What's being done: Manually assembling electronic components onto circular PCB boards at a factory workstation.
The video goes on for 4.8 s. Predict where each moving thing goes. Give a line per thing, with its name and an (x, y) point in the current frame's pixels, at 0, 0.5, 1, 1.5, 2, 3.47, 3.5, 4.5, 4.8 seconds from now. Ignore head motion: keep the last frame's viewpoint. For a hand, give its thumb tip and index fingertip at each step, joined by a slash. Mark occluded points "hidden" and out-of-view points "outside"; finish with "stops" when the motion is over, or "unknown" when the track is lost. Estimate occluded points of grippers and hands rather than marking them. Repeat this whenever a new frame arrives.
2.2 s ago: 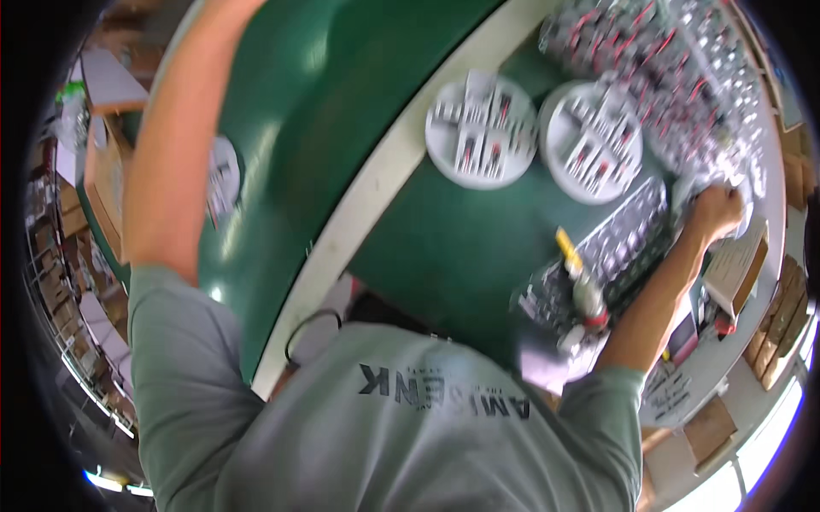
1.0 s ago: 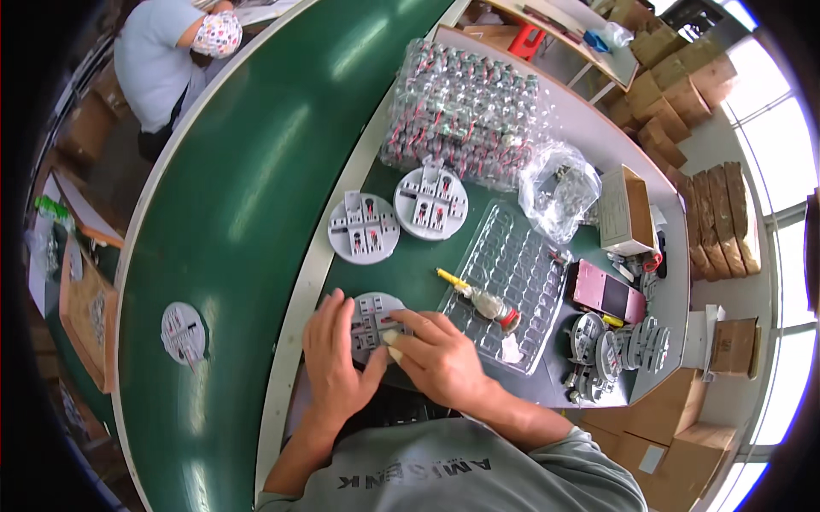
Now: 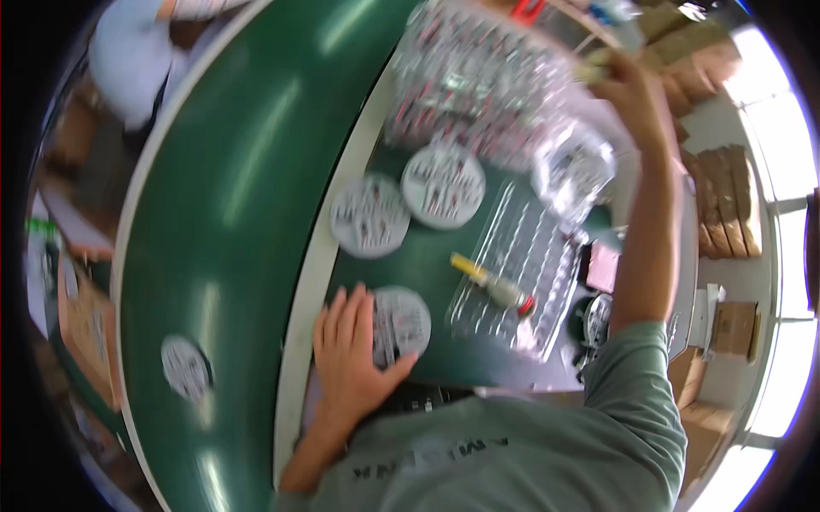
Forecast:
round gray socket plate: (395, 328) (393, 321) (393, 321) (391, 312) (383, 294) (398, 269) (397, 269) (403, 246) (406, 253)
electric screwdriver with yellow end: (500, 289) (500, 289) (500, 289) (500, 289) (500, 289) (463, 260) (464, 256) (421, 266) (469, 249)
small green circuit board with wires: (587, 73) (428, 393) (388, 331) (374, 334) (370, 329) (385, 278) (384, 278) hidden hidden
left hand: (407, 354)/(365, 293) (425, 414)/(412, 387) (388, 366)/(349, 310) (387, 352)/(361, 297) (386, 343)/(358, 293) (374, 290)/(370, 267) (373, 290)/(370, 267) (388, 292)/(381, 242) (401, 293)/(390, 228)
right hand: (588, 84)/(591, 78) (420, 409)/(427, 382) (400, 345)/(396, 334) (396, 338)/(382, 333) (392, 329)/(380, 321) (429, 271)/(458, 234) (432, 268)/(462, 231) (402, 278)/(407, 242) (437, 263)/(457, 230)

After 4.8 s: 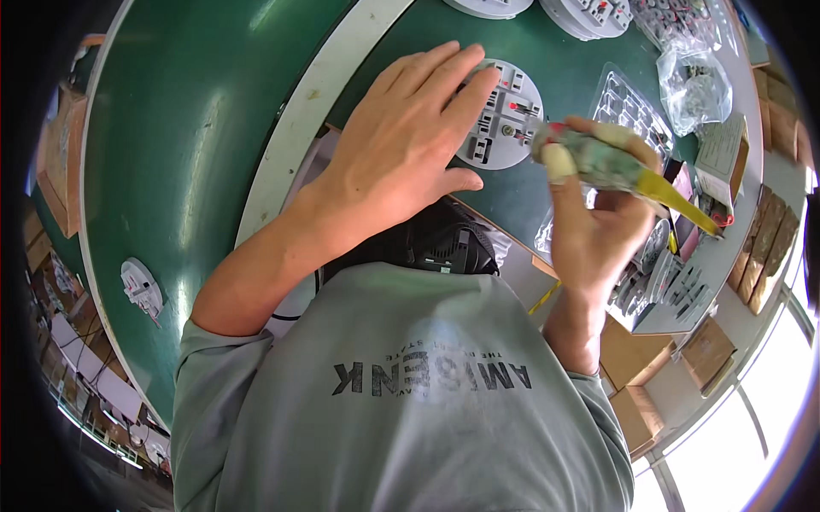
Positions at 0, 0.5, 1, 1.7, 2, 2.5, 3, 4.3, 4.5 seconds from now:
round gray socket plate: (495, 114) (497, 119) (491, 132) (485, 118) (483, 127) (503, 198) (444, 122) stops
electric screwdriver with yellow end: (609, 165) (635, 155) (605, 151) stops
small green circuit board with wires: hidden (465, 123) hidden hidden hidden hidden (443, 172) (435, 169) (433, 173)
left hand: (460, 163)/(491, 72) (467, 157)/(488, 82) (487, 154)/(487, 135) (483, 138)/(483, 129) (474, 145)/(483, 135) (447, 182)/(478, 155) (440, 70)/(410, 113) (429, 58)/(395, 121) (427, 60)/(393, 124)
right hand: (548, 153)/(595, 126) (568, 139)/(595, 118) (647, 188)/(661, 174) (462, 186)/(535, 94) (448, 178)/(530, 85) (501, 248)/(567, 128) (688, 81)/(689, 80) (702, 186)/(698, 164) (701, 191)/(697, 173)

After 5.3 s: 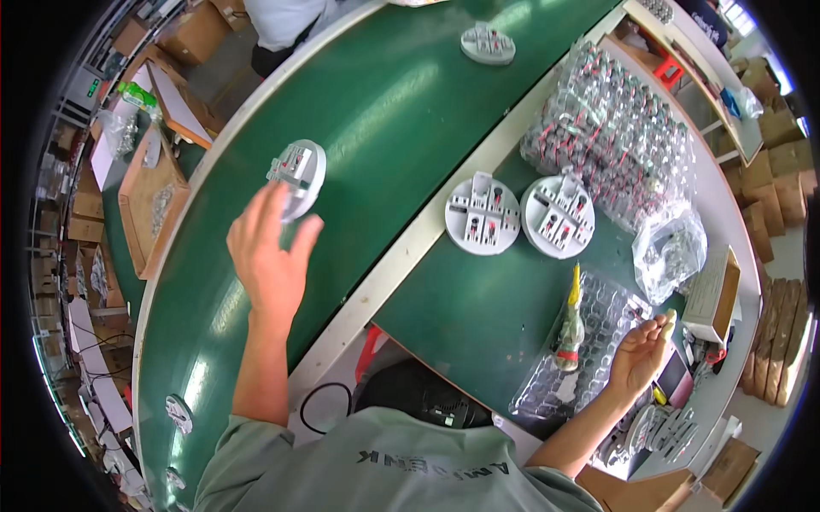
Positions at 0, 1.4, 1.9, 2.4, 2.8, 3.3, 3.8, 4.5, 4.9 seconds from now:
round gray socket plate: (297, 179) (283, 212) stops
round gray socket plate: (488, 45) (488, 45) (479, 308) (475, 307) (482, 296) (481, 288) (500, 274) stops
small green circuit board with wires: hidden hidden hidden (629, 316) (644, 308) (654, 307) (503, 352) (483, 300) (479, 267)
left hand: (309, 221)/(290, 202) (427, 295)/(425, 279) (455, 343)/(463, 282) (457, 342)/(460, 282) (468, 333)/(464, 270) (474, 327)/(469, 264) (494, 358)/(494, 344) (477, 306)/(470, 302) (470, 292)/(472, 236)
right hand: (670, 331)/(669, 312) (642, 321)/(647, 320) (489, 337)/(489, 330) (539, 331)/(547, 314) (646, 313)/(653, 296) (649, 314)/(661, 304) (500, 368)/(512, 347) (488, 321)/(494, 297) (491, 282)/(488, 262)

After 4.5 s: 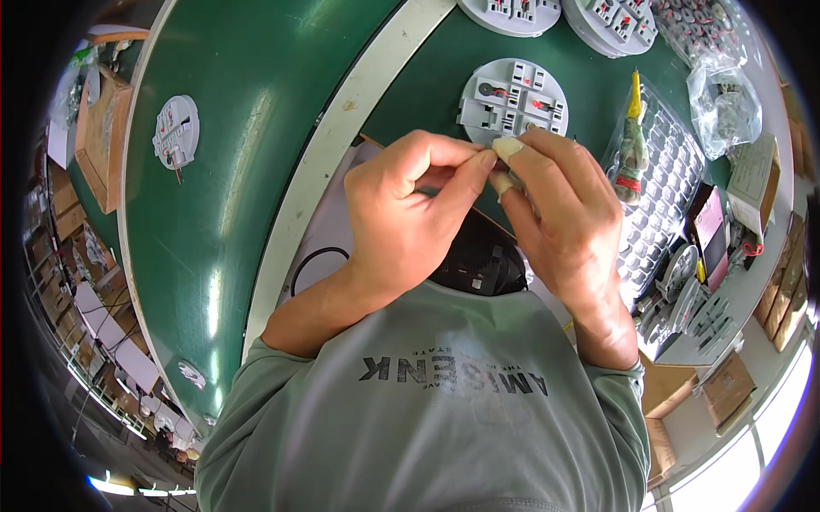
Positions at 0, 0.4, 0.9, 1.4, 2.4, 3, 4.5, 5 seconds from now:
round gray socket plate: (514, 106) (514, 106) (513, 86) (517, 83) (517, 73) (516, 68) (517, 76) (494, 63)
electric screwdriver with yellow end: (630, 147) (630, 147) (630, 147) (630, 147) (629, 94) (627, 97) (665, 125) (665, 125)
small green circuit board with wires: (496, 163) (480, 105) (454, 90) (486, 70) (479, 59) (485, 52) hidden (480, 69)
left hand: (485, 165)/(473, 160) (471, 141)/(461, 59) (485, 135)/(471, 47) (485, 121)/(473, 33) (489, 120)/(472, 38) (498, 106)/(478, 32) (485, 69)/(505, 41) (490, 14)/(459, 52)
right hand: (504, 184)/(511, 150) (501, 126)/(494, 96) (490, 111)/(484, 98) (623, 138)/(652, 125) (554, 79)/(583, 56) (572, 83)/(600, 70) (515, 123)/(568, 22) (716, 76)/(721, 79)

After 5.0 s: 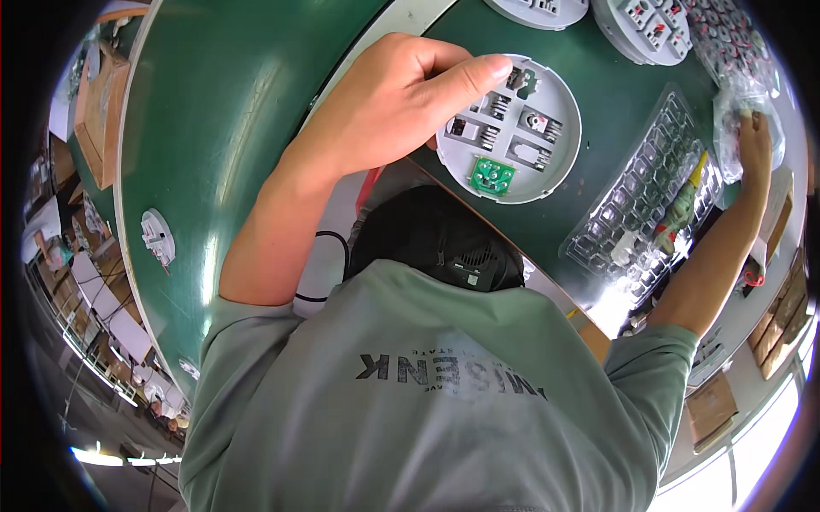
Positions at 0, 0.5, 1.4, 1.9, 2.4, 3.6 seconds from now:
round gray socket plate: (509, 129) (509, 138) (487, 141) (409, 50) (141, 97) (141, 97)
round gray socket plate: (538, 8) (538, 8) (538, 8) (538, 8) (538, 8) (504, 116)
left hand: (510, 74)/(468, 110) (519, 76)/(471, 112) (492, 68)/(452, 111) (378, 19)/(372, 29) outside (483, 169)/(491, 73)
right hand: (744, 112)/(748, 113) (749, 109)/(753, 114) (757, 109)/(754, 110) (741, 112)/(740, 114) (741, 106)/(741, 106) (515, 156)/(526, 153)

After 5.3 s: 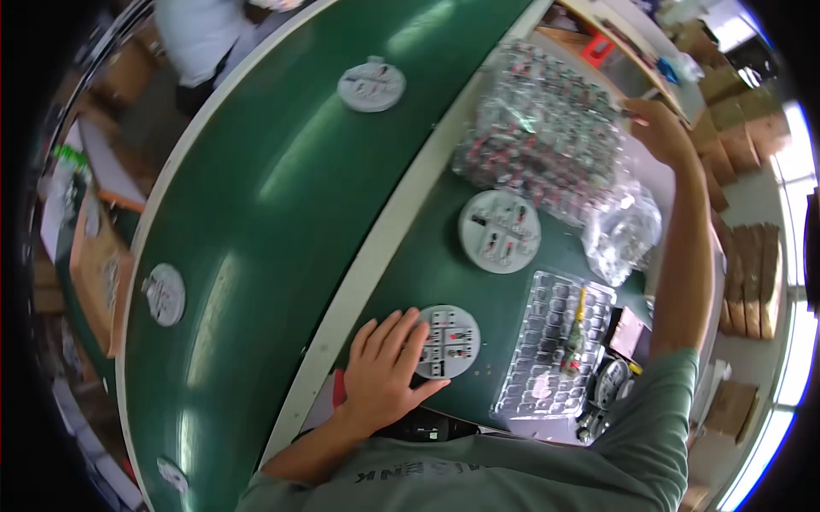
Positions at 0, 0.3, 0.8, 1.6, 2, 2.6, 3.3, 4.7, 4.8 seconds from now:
round gray socket plate: (443, 340) (443, 340) (440, 341) (436, 329) (435, 329) (438, 329) (430, 322) (408, 289) (404, 289)
electric screwdriver with yellow end: (575, 338) (575, 338) (575, 338) (575, 338) (575, 338) (575, 338) (575, 338) (415, 314) (420, 312)
small green circuit board with wires: (623, 113) (648, 118) (455, 415) (415, 351) (411, 340) (422, 347) (415, 332) hidden hidden
left hand: (434, 377)/(412, 325) (443, 379)/(423, 325) (442, 429)/(442, 408) (415, 362)/(406, 315) (419, 357)/(410, 317) (423, 358)/(411, 318) (410, 348)/(399, 319) (400, 325)/(386, 274) (398, 326)/(383, 275)
right hand: (619, 118)/(609, 98) (641, 128)/(639, 116) (449, 428)/(457, 401) (431, 357)/(420, 341) (433, 339)/(425, 326) (444, 348)/(432, 339) (545, 332)/(551, 307) (395, 322)/(398, 291) (403, 320)/(413, 288)

